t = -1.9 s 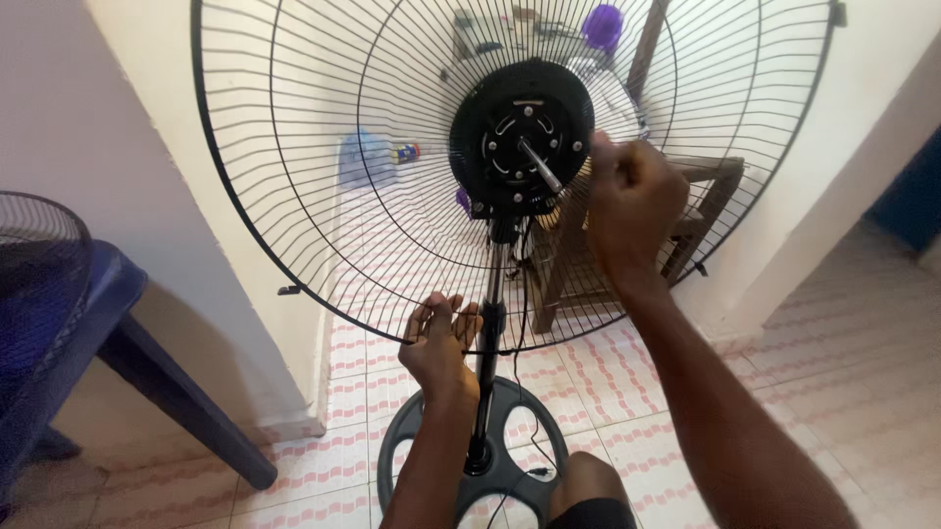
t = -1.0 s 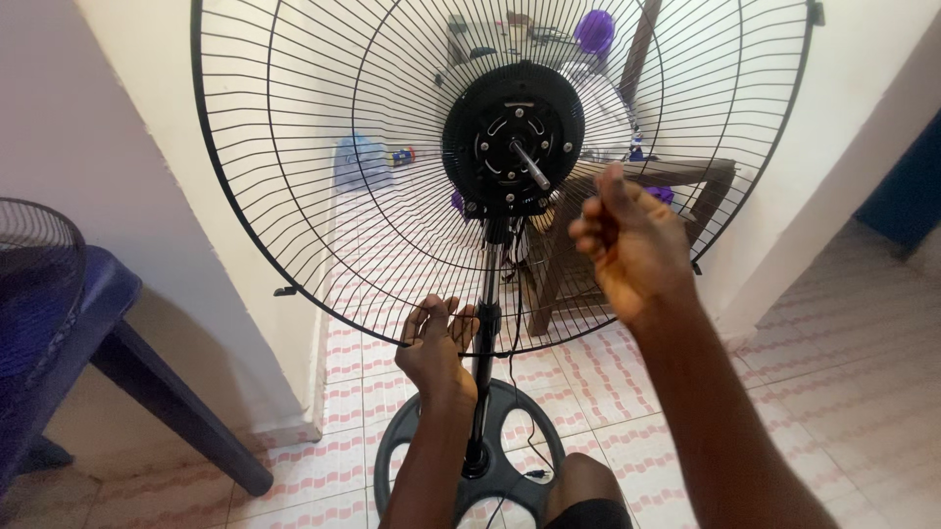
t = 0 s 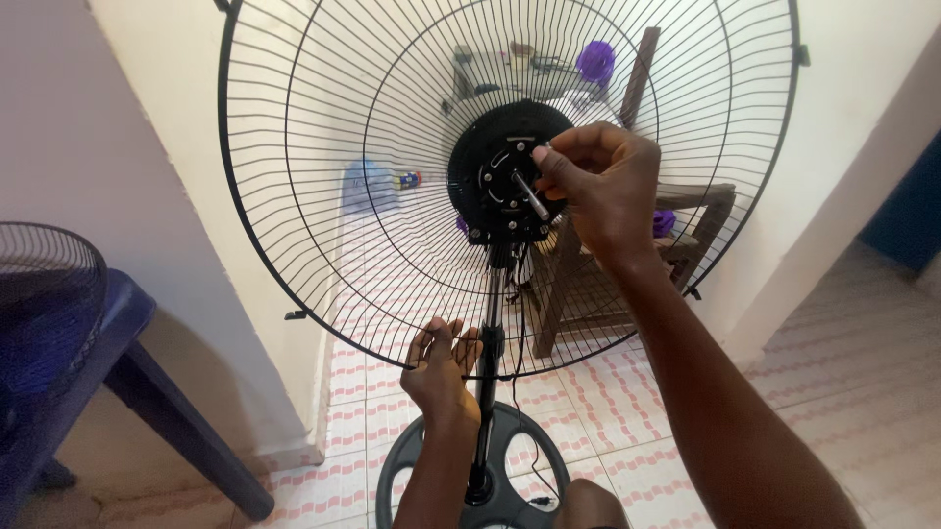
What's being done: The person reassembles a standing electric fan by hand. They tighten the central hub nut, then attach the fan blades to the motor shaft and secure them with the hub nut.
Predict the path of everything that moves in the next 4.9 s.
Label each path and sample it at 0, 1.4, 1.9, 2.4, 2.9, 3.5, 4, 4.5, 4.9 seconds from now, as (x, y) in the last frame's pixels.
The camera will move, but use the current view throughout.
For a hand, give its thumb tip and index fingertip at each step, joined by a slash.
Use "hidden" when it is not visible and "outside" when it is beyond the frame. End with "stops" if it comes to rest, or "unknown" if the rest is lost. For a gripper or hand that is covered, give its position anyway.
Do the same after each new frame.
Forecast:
small silver screw: (541, 150) hidden hidden hidden hidden (526, 122) stops
right hand: (540, 152)/(550, 149) (525, 128)/(531, 122) (525, 121)/(533, 131) (522, 125)/(537, 132) (527, 122)/(532, 125) (519, 121)/(539, 127) (529, 123)/(538, 134) (526, 125)/(531, 123) (528, 121)/(539, 126)

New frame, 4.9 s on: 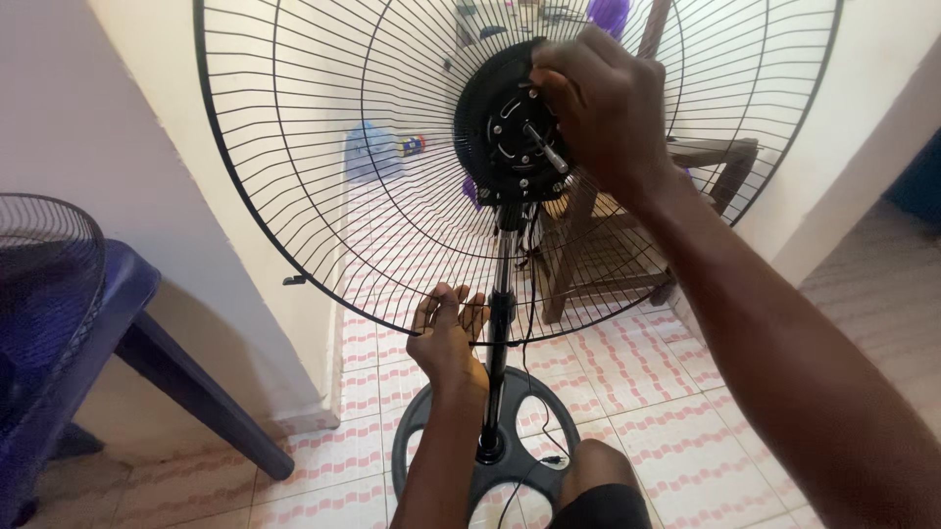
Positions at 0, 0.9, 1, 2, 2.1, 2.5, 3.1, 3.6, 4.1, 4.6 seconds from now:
black wire rear fan grille: (520, 123) (512, 122) (514, 123) (511, 117) (514, 118) (511, 138) (437, 292) stops
left hand: (444, 286)/(450, 289) (442, 288)/(446, 290) (441, 289)/(445, 291) (440, 283)/(446, 286) (443, 284)/(448, 287) (445, 296)/(439, 290) (516, 436)/(525, 438) outside outside (521, 408)/(478, 378)
right hand: (535, 64)/(547, 69) (528, 70)/(535, 62) (529, 68)/(536, 73) (520, 67)/(555, 82) (530, 57)/(564, 83) (661, 263)/(635, 290) (624, 490)/(616, 491) outside outside (575, 494)/(578, 487)

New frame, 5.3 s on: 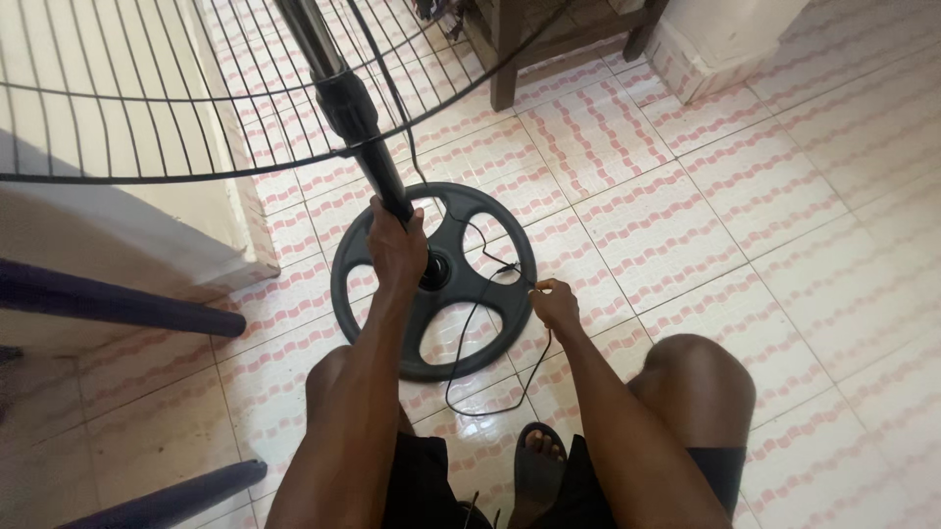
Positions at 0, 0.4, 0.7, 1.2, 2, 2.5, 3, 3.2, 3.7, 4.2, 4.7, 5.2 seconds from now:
small silver screw: hidden hidden hidden hidden hidden hidden hidden (469, 254) (322, 79) outside outside outside
left hand: (421, 211)/(396, 202) (427, 213)/(404, 206) (431, 214)/(406, 206) (444, 265)/(422, 275) (468, 331)/(451, 327) (466, 342)/(454, 337) (472, 274)/(479, 274) (465, 258)/(463, 247) (307, 95)/(296, 63) outside unknown
right hand: (529, 292)/(536, 289) (529, 295)/(537, 292) (525, 302)/(533, 297) (517, 300)/(523, 281) (513, 265)/(511, 250) (515, 263)/(513, 265) (490, 272)/(493, 265) (478, 251)/(485, 246) (338, 90)/(350, 75) outside outside outside

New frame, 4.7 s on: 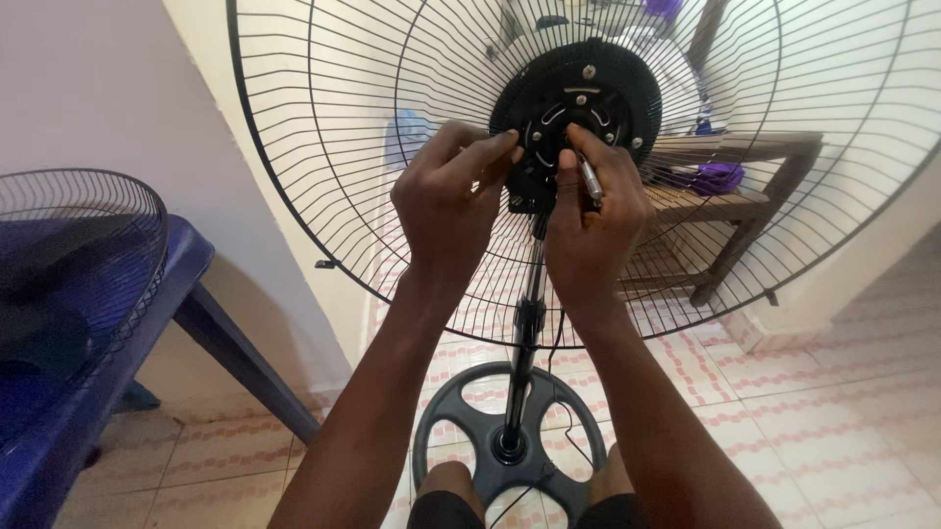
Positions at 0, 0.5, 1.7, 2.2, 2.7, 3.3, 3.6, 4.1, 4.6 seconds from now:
left hand: (518, 148)/(511, 132) (512, 144)/(506, 134) (510, 137)/(498, 122) (508, 144)/(503, 133) (504, 144)/(505, 128) (504, 144)/(503, 126) (515, 145)/(505, 125) (507, 147)/(504, 126) (499, 149)/(501, 130)
right hand: (561, 150)/(571, 130) (554, 151)/(561, 130) (549, 152)/(556, 133) stops

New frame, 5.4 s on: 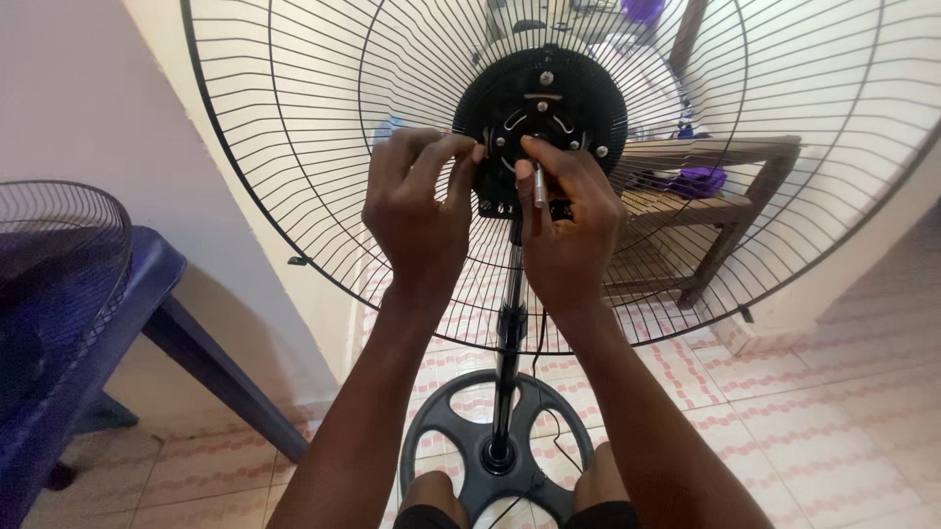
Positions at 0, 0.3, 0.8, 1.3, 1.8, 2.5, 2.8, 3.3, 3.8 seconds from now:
left hand: (477, 147)/(467, 142) (488, 150)/(468, 139) (477, 150)/(476, 139) (424, 190)/(419, 182) (293, 453)/(300, 450) outside outside outside outside
right hand: (520, 161)/(526, 144) (521, 163)/(527, 144) (527, 154)/(528, 146) (500, 211)/(508, 188) (325, 464)/(291, 477) outside outside outside outside

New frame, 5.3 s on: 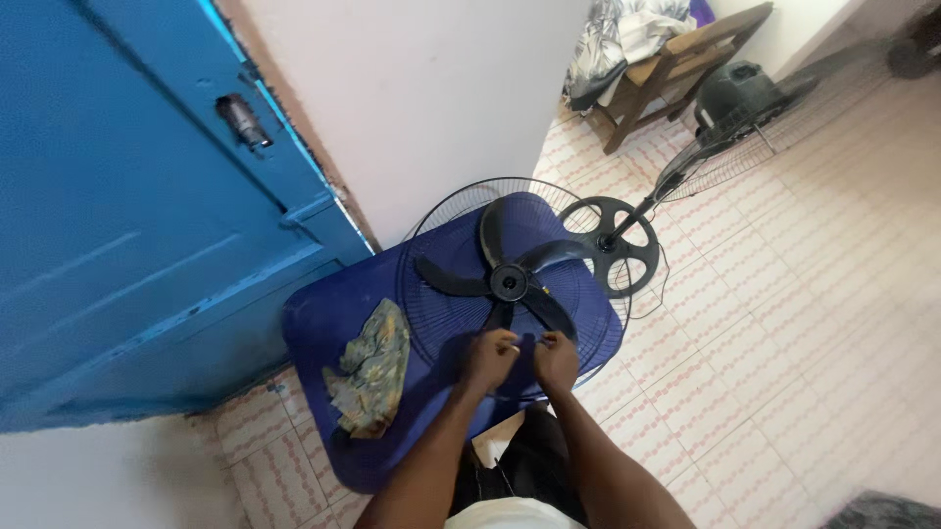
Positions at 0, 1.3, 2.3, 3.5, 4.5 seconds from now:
yellow and black screwdriver: (543, 339) (563, 297) (746, 227) (784, 126) (796, 116)
left hand: (517, 350)/(514, 337) (552, 325)/(529, 308) (743, 191)/(738, 194) (774, 104)/(773, 110) (770, 103)/(771, 109)
right hand: (540, 344)/(546, 336) (559, 299)/(567, 305) (757, 231)/(740, 241) (791, 130)/(778, 137) (806, 111)/(791, 133)

